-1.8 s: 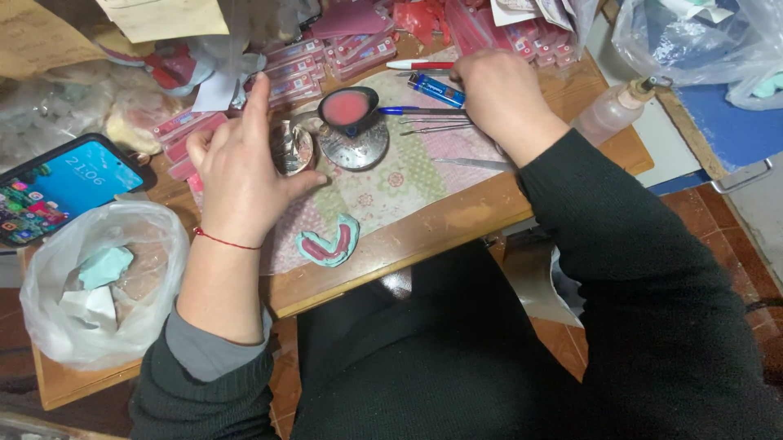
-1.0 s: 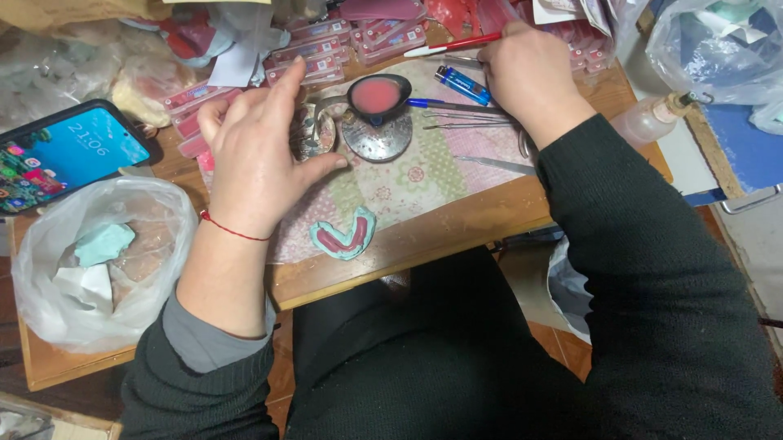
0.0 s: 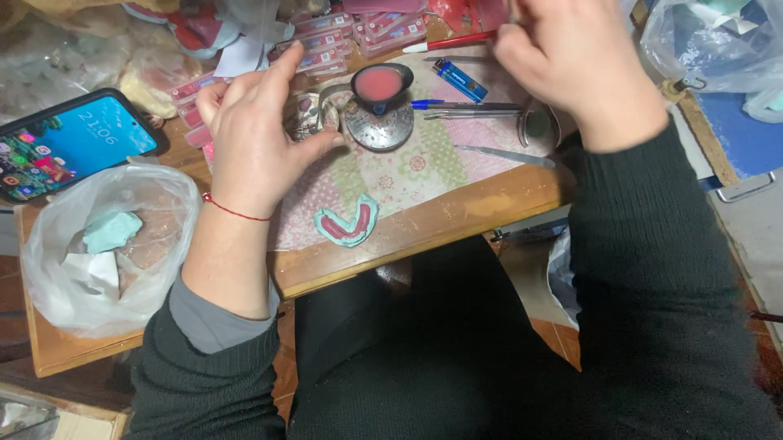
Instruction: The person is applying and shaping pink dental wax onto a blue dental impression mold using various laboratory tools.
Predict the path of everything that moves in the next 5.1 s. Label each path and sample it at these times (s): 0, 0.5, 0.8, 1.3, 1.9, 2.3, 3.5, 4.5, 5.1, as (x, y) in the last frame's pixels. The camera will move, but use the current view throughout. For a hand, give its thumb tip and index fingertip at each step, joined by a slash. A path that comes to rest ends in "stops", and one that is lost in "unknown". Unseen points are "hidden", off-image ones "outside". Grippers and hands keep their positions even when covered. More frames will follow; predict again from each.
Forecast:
blue-capped ballpoint pen: (466, 105) (448, 91) (452, 65) (463, 73) stops
thin metal wax knife: (472, 116) (469, 121) (467, 123) (463, 128) (452, 128) (453, 134) hidden (454, 126) (450, 123)
thick-handled metal wax spatula: (475, 111) (458, 98) (458, 75) (477, 87) stops
wooden desk drawer: hidden hidden hidden hidden (331, 297) (323, 303) (264, 336) (325, 291) hidden
left hand: (336, 145)/(298, 48) (333, 146)/(292, 48) (325, 145)/(281, 59) (322, 256)/(297, 238) (285, 340)/(263, 333) (294, 332)/(283, 321) (300, 388)/(288, 389) (293, 323)/(281, 313) (356, 263)/(313, 182)
right hand: (512, 37)/(521, 33) (462, 108)/(474, 96) (485, 71)/(491, 66) (446, 122)/(439, 113) (446, 124)/(434, 114) (457, 122)/(436, 117) unknown

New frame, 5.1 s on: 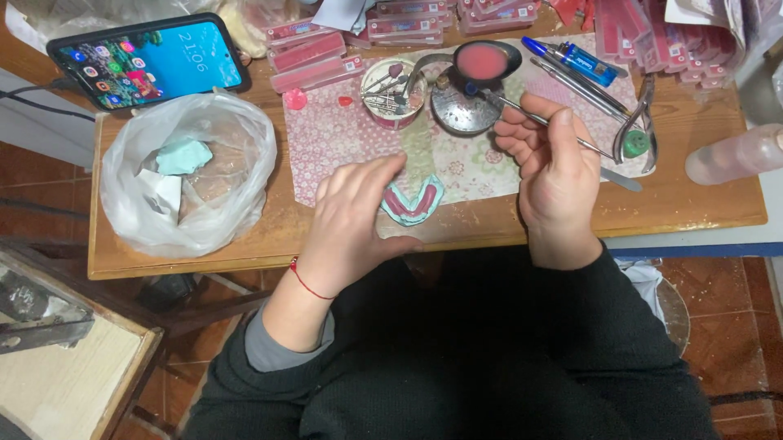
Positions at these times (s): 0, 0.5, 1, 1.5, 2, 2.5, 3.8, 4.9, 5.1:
thin metal wax knife: (551, 125) (545, 128) (545, 128) (544, 128) (542, 126) (541, 127) (539, 126) (485, 218) (486, 218)
left hand: (413, 247)/(396, 156) (405, 235)/(397, 156) (406, 236)/(396, 156) (404, 232)/(397, 164) (403, 232)/(395, 161) (402, 228)/(395, 160) (400, 224)/(391, 169) (398, 222)/(386, 192) (398, 222)/(385, 192)
right hand: (566, 111)/(531, 101) (554, 117)/(527, 101) (552, 117)/(527, 101) (551, 117)/(527, 102) (547, 117)/(524, 99) (553, 115)/(524, 102) (553, 116)/(523, 97) (469, 209)/(460, 203) (465, 208)/(454, 203)

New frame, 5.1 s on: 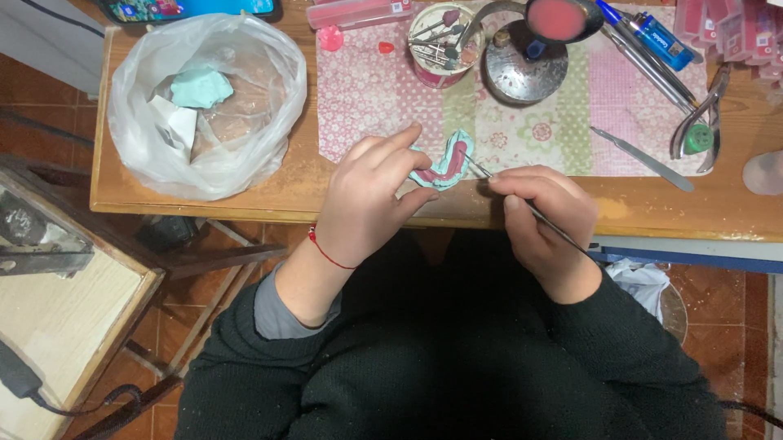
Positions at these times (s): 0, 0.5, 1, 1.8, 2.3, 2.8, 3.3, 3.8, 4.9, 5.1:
thin metal wax knife: (531, 205) (529, 216) (591, 187) (611, 118) (538, 228) (531, 232) (538, 241) (768, 108) (681, 62) (667, 55)
left hand: (429, 197)/(423, 162) (427, 196)/(420, 165) (427, 194)/(419, 164) (443, 208)/(428, 105) (442, 204)/(432, 117) (443, 205)/(432, 116) (448, 206)/(442, 117) stops
right hand: (508, 192)/(498, 185) (510, 202)/(498, 196) (562, 158)/(548, 153) (599, 98)/(580, 72) (518, 195)/(509, 193) (501, 207)/(491, 204) (497, 215)/(486, 208) (683, 119)/(690, 118) (665, 83)/(676, 77) (625, 74)/(630, 69)

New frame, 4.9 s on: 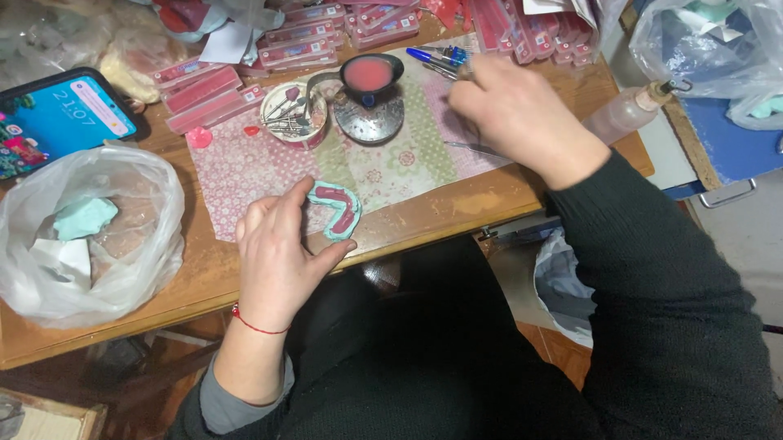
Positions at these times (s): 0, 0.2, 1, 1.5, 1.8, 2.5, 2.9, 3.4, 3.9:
blue-capped ballpoint pen: (434, 62) (434, 62) (434, 62) (434, 64) (433, 53) (476, 51) stops
thin metal wax knife: (461, 87) (451, 84) (461, 89) hidden hidden hidden hidden (492, 89) (492, 89)
left hand: (348, 249)/(307, 181) (348, 248)/(305, 181) (346, 250)/(307, 183) (347, 252)/(306, 184) (347, 253)/(306, 186) (343, 255)/(292, 188) (239, 174)/(219, 151) (223, 155)/(219, 148) (226, 134)/(229, 121)
right hand: (469, 101)/(473, 95) (445, 101)/(445, 97) (490, 95)/(485, 92) (475, 60)/(473, 60) (475, 56)/(471, 44) (514, 45)/(511, 39) (492, 138)/(486, 137) (455, 179)/(448, 177) (456, 176)/(451, 179)

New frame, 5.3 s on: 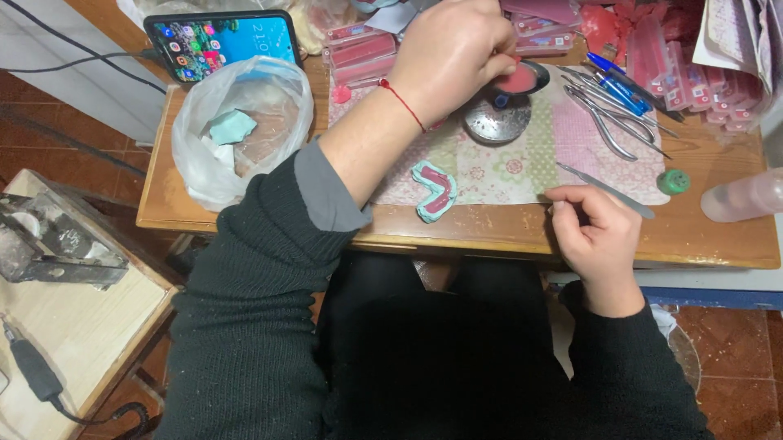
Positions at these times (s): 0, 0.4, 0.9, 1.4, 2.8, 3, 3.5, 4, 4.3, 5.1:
blue dental impression mold with pink wax: (436, 191) (436, 191) (436, 191) (436, 191) (431, 125) (429, 134) (440, 148) (442, 152) (445, 156) (349, 113)
thick-handled metal wax spatula: (603, 98) (603, 98) (603, 98) (603, 98) hidden hidden hidden hidden (591, 74) (607, 227)
left hand: (514, 65)/(497, 53) (510, 67)/(494, 53) (480, 88)/(470, 77) (429, 234)/(407, 135) (422, 161)/(417, 86) (421, 172)/(415, 92) (431, 190)/(426, 101) (435, 195)/(430, 105) (439, 198)/(434, 107) (333, 142)/(314, 79)
right hand: (561, 198)/(556, 191) (558, 199)/(553, 193) (561, 192)/(554, 191) (532, 205)/(530, 201) (624, 91)/(620, 89) (611, 87)/(605, 87) (609, 96)/(595, 71) (612, 89)/(604, 70) (612, 95)/(610, 72) (574, 172)/(572, 166)

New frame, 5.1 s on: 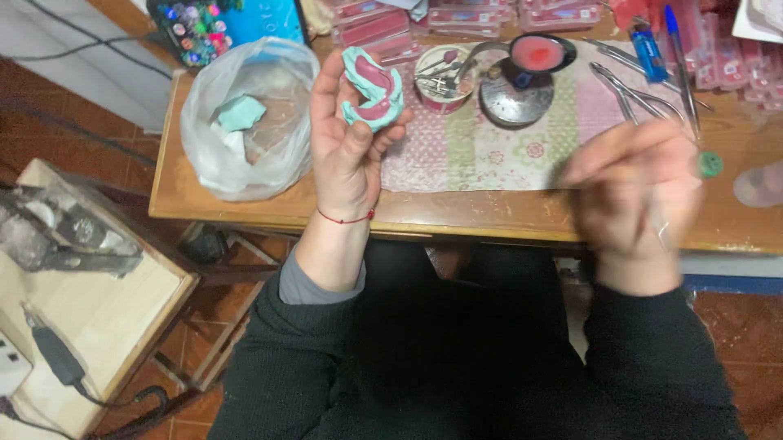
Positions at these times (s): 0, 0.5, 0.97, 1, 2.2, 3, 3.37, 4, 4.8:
blue dental impression mold with pink wax: (374, 90) (353, 93) (401, 101) (408, 104) (481, 103) stops
thick-handled metal wax spatula: (655, 214) (422, 255) (698, 298) (720, 304) (622, 103) (620, 101) (623, 103) stops
left hand: (360, 122)/(338, 54) (339, 133)/(319, 59) (393, 138)/(369, 57) (403, 142)/(376, 57) (469, 150)/(509, 49) (470, 142)/(507, 43) (474, 145)/(506, 46) (475, 147)/(504, 56) (470, 142)/(504, 57)
right hand: (619, 154)/(617, 148) (403, 268)/(413, 230) (682, 275)/(748, 272) (711, 289)/(757, 295) (608, 87)/(594, 82) (613, 84)/(593, 81) (619, 86)/(596, 83) stops

